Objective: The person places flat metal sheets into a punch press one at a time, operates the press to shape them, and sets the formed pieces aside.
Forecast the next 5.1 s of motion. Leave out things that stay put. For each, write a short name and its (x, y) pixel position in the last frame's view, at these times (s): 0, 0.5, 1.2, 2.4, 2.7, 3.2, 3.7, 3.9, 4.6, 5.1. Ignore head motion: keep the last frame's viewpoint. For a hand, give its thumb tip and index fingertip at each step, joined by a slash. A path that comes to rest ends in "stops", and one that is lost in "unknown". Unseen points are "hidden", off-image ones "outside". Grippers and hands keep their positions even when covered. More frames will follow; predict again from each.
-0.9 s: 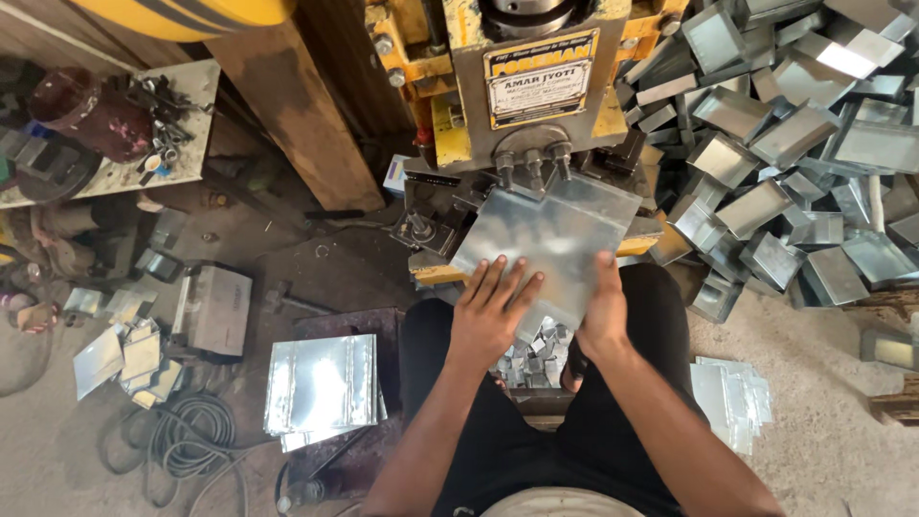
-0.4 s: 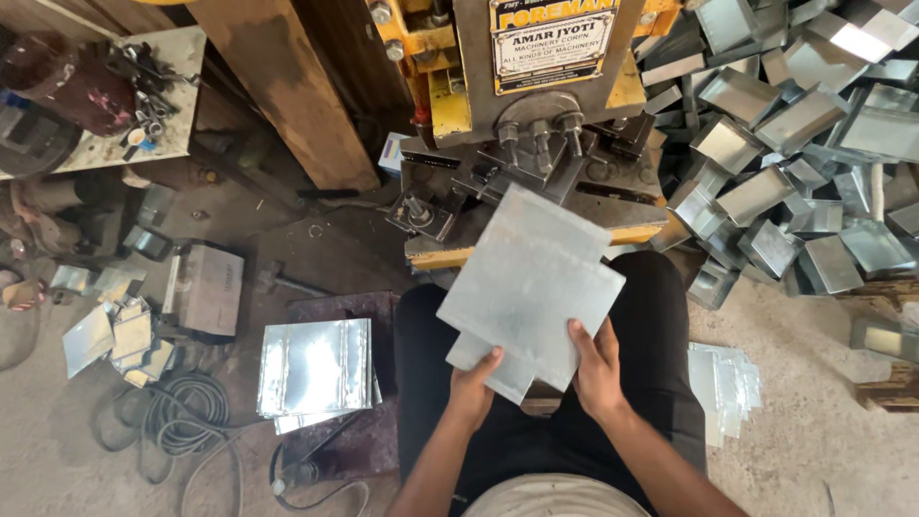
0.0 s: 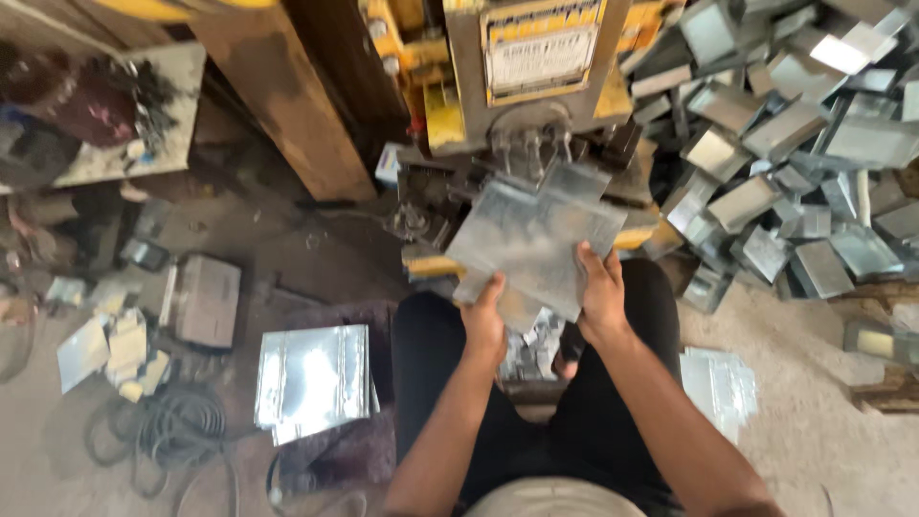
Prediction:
notched flat metal sheet: (536, 244) (587, 258) (906, 331) hidden hidden hidden hidden hidden hidden hidden
flat metal sheet with a small dark dot: (313, 375) (313, 375) (318, 366) (543, 292) (545, 260) (541, 256) (525, 293) (533, 252) (537, 323) (547, 242)
left hand: (499, 278)/(483, 261) (438, 286)/(442, 273) (376, 346)/(365, 330) (436, 353)/(422, 336) (499, 367)/(466, 320) (513, 306)/(534, 278) (513, 348)/(509, 330) (512, 290)/(490, 274) (487, 379)/(544, 354) (537, 383)/(543, 323)
right hand: (583, 246)/(583, 230) (633, 270)/(634, 255) outside (555, 346)/(544, 341) (560, 291)/(551, 285) (592, 294)/(560, 285) (578, 314)/(576, 292) (578, 263)/(578, 247) (601, 312)/(619, 290) (578, 267)/(583, 250)

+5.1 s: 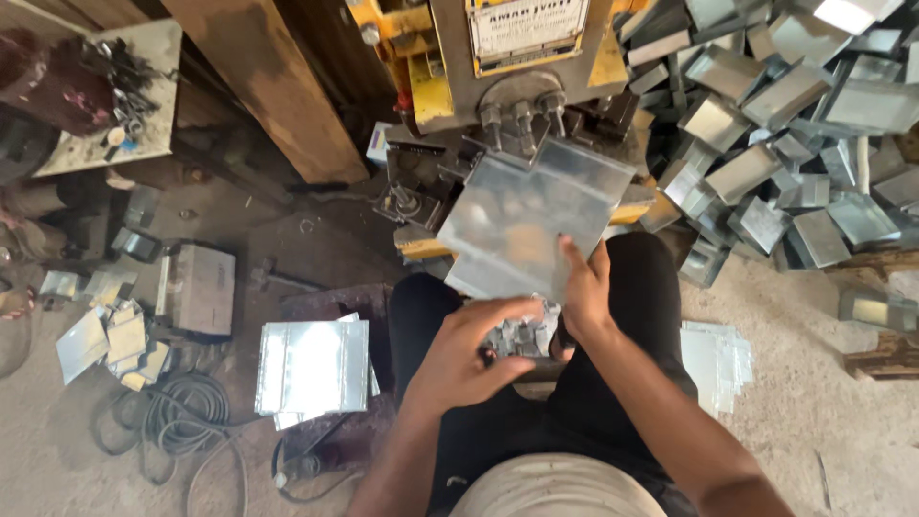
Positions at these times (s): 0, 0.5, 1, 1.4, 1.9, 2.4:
flat metal sheet with a small dark dot: (534, 225) (531, 229) (512, 274) (524, 236) (559, 219) (841, 260)
left hand: (527, 367)/(532, 307) (501, 273)/(524, 241) (481, 336)/(483, 326) (492, 266)/(482, 255) (459, 257)/(482, 249) (370, 328)/(359, 319)
right hand: (568, 250)/(573, 233) (569, 234)/(572, 219) (562, 315)/(557, 301) (574, 240)/(571, 223) (611, 241)/(611, 231) (903, 342)/outside

